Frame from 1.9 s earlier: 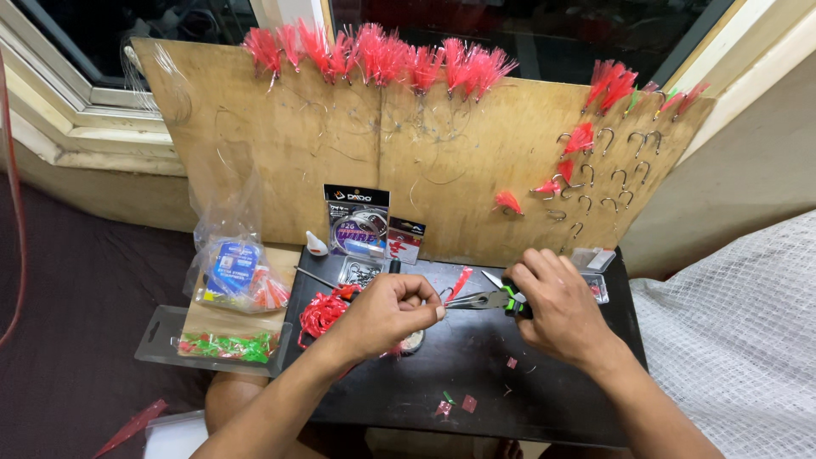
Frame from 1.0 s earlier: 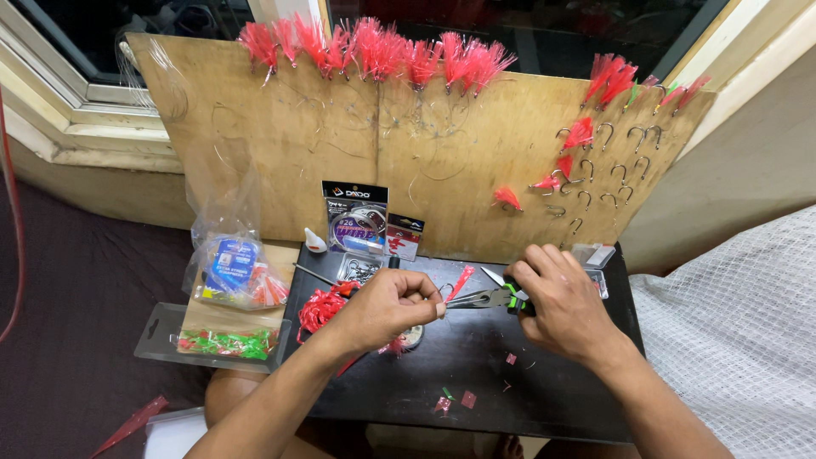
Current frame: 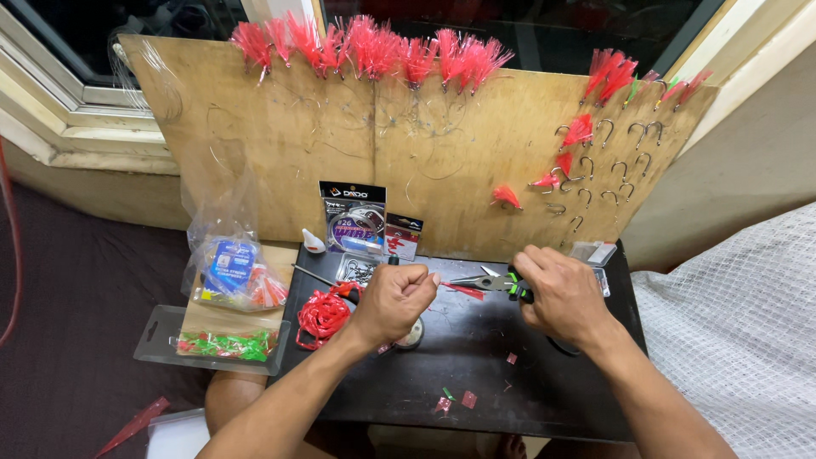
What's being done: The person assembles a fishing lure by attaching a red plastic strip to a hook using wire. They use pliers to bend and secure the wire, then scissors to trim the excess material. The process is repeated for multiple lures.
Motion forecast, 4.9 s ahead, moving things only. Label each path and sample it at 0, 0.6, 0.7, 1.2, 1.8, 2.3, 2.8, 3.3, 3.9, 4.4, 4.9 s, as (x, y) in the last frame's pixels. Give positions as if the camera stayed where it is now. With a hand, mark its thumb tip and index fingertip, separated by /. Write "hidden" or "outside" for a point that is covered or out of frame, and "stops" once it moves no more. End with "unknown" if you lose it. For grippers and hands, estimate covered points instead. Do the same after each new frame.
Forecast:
green and black needle-nose pliers: (500, 283) (508, 286) (509, 288) (515, 289) (504, 304) (490, 317) (493, 316) (502, 305) (532, 282) (510, 290) (507, 293)
hook lure with red plastic strip: (460, 289) (469, 281) (471, 281) (460, 283) (457, 307) (448, 325) (451, 321) (467, 302) (458, 280) (466, 285) (467, 287)
left hand: (437, 277)/(404, 302) (446, 291)/(446, 299) (443, 290)/(450, 295) (434, 291)/(446, 288) (441, 288)/(432, 300) (451, 278)/(416, 292) (448, 272)/(413, 287) (451, 292)/(463, 273) (441, 283)/(435, 284) (447, 286)/(441, 289) (449, 286)/(443, 290)
right hand: (529, 299)/(526, 279) (536, 304)/(534, 282) (538, 305)/(533, 283) (536, 319)/(528, 279) (536, 319)/(522, 293) (513, 329)/(499, 314) (508, 331)/(502, 318) (519, 331)/(496, 312) (538, 299)/(537, 273) (535, 309)/(530, 276) (537, 305)/(528, 277)

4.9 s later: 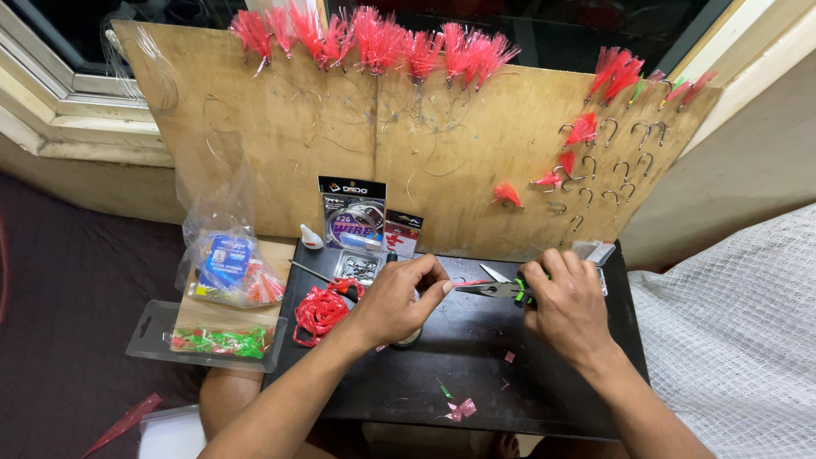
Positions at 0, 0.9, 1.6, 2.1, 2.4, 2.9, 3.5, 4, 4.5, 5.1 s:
green and black needle-nose pliers: (506, 291) (504, 292) (523, 282) (506, 283) (495, 283) (499, 276) (480, 303) stops
black-handled scissors: (497, 274) (497, 274) (497, 274) (497, 274) (497, 274) (497, 274) (497, 274) (497, 274) (540, 325) (513, 303)
hook lure with red plastic strip: (467, 284) (459, 293) (459, 272) (471, 258) (463, 258) (468, 250) (445, 239) (460, 246) (457, 246) (465, 254)
left hand: (450, 284)/(444, 288) (450, 287)/(416, 307) (437, 275)/(444, 289) (450, 270)/(456, 281) (441, 262)/(438, 288) (444, 262)/(448, 273) (444, 261)/(450, 261) (452, 270)/(454, 274) (445, 268)/(453, 274) (447, 275)/(454, 284)
right hand: (536, 303)/(528, 275) (531, 306)/(528, 284) (535, 305)/(530, 273) (515, 309)/(520, 274) (497, 311)/(507, 283) (506, 301)/(512, 281) (479, 321)/(488, 292) (559, 339)/(561, 302) (579, 350)/(572, 301) (534, 318)/(551, 263)

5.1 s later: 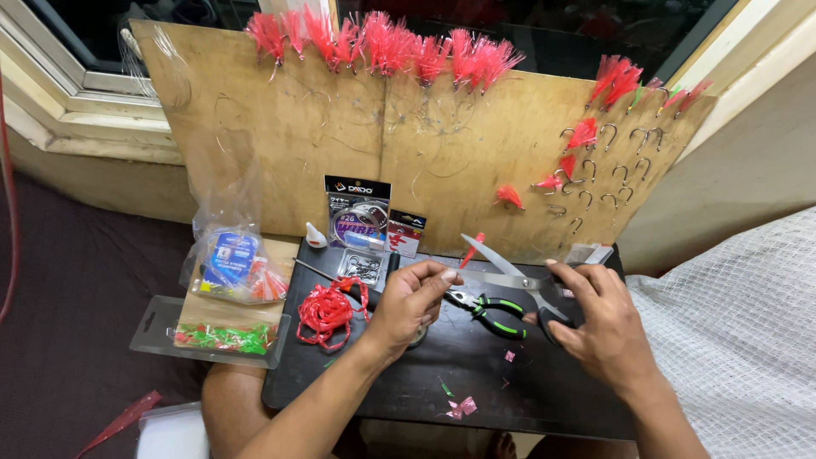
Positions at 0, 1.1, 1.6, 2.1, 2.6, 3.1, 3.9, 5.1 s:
black-handled scissors: (529, 284) (526, 293) (526, 302) (547, 293) (538, 300) (538, 300) (548, 303) (548, 303)
hook lure with red plastic strip: (469, 254) (461, 251) (460, 253) (459, 253) (459, 236) (466, 231) (473, 227) (455, 222)
left hand: (451, 274)/(458, 283) (452, 285)/(452, 285) (452, 285)/(449, 290) (442, 273)/(445, 275) (438, 254)/(447, 248) (444, 245)/(452, 242) (467, 249)/(470, 243) (454, 246)/(453, 240)
right hand: (535, 317)/(553, 264) (528, 333)/(538, 291) (537, 332)/(532, 298) (563, 328)/(564, 293) (568, 335)/(570, 325) (559, 335)/(562, 325) (476, 279)/(474, 280) (480, 263)/(478, 253)

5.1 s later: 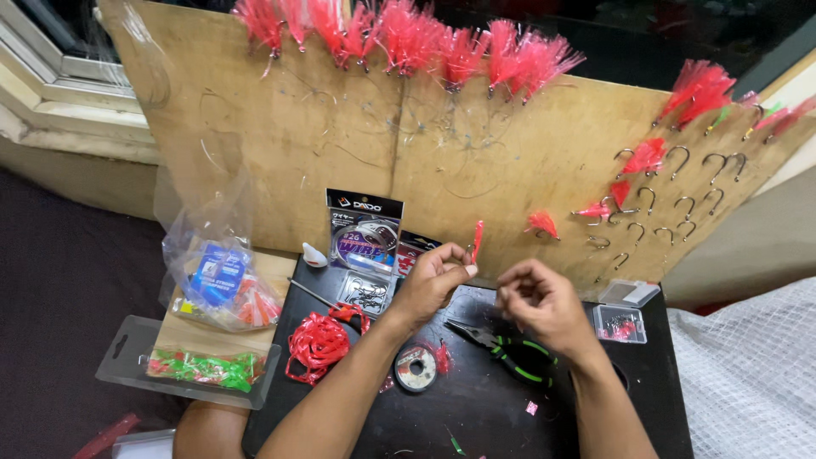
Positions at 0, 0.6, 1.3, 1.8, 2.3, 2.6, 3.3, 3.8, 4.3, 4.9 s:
hook lure with red plastic strip: (476, 244) (489, 257) (512, 264) (505, 268) (505, 271) (502, 270) (503, 271) (511, 279) (506, 263) (509, 268)
thin metal needle: (501, 298) (493, 291) (515, 274) (500, 286) (498, 287) (496, 287) (498, 289) (512, 288) (509, 289) (502, 288)
left hand: (473, 272)/(473, 265) (485, 287)/(487, 279) (493, 288)/(497, 287) (492, 289)/(485, 295) (491, 290)/(483, 298) (491, 291)/(484, 300) (491, 293)/(485, 302) (496, 300)/(486, 310) (486, 288)/(488, 292) (490, 292)/(493, 295)
right hand: (503, 293)/(501, 280) (512, 301)/(509, 288) (524, 278)/(527, 272) (504, 291)/(507, 287) (503, 291)/(506, 288) (500, 291)/(500, 289) (503, 288)/(507, 297) (519, 281)/(522, 292) (520, 286)/(523, 294) (503, 288)/(508, 294)

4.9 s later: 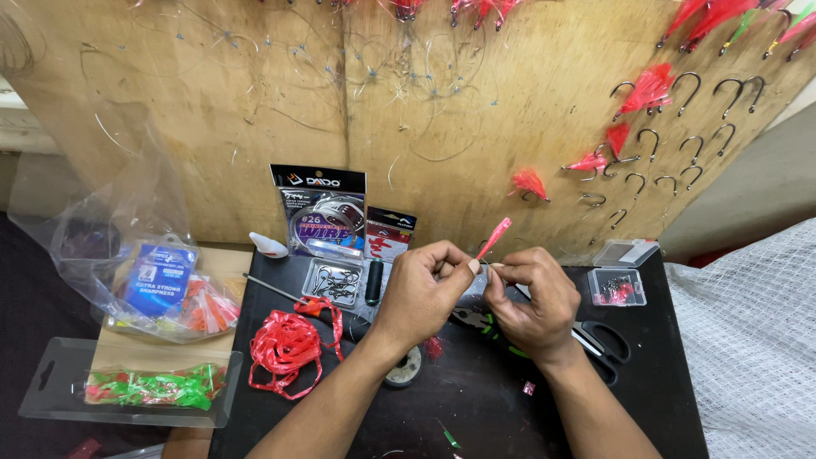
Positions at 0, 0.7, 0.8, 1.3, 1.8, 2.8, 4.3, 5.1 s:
hook lure with red plastic strip: (492, 240) (488, 242) (490, 244) (501, 257) (489, 227) (486, 234) (492, 233) (481, 236)
thin metal needle: (486, 264) (485, 265) (485, 265) (510, 259) (489, 253) (487, 258) stops
left hand: (473, 269)/(477, 272) (472, 271)/(474, 276) (473, 274)/(476, 279) (478, 286)/(482, 292) (473, 256)/(483, 259) (477, 266)/(480, 272) stops
right hand: (487, 264)/(493, 270) (486, 263)/(492, 276) (489, 262)/(495, 271) (523, 242)/(526, 254) (499, 260)/(503, 266) (490, 257)/(494, 265) stops

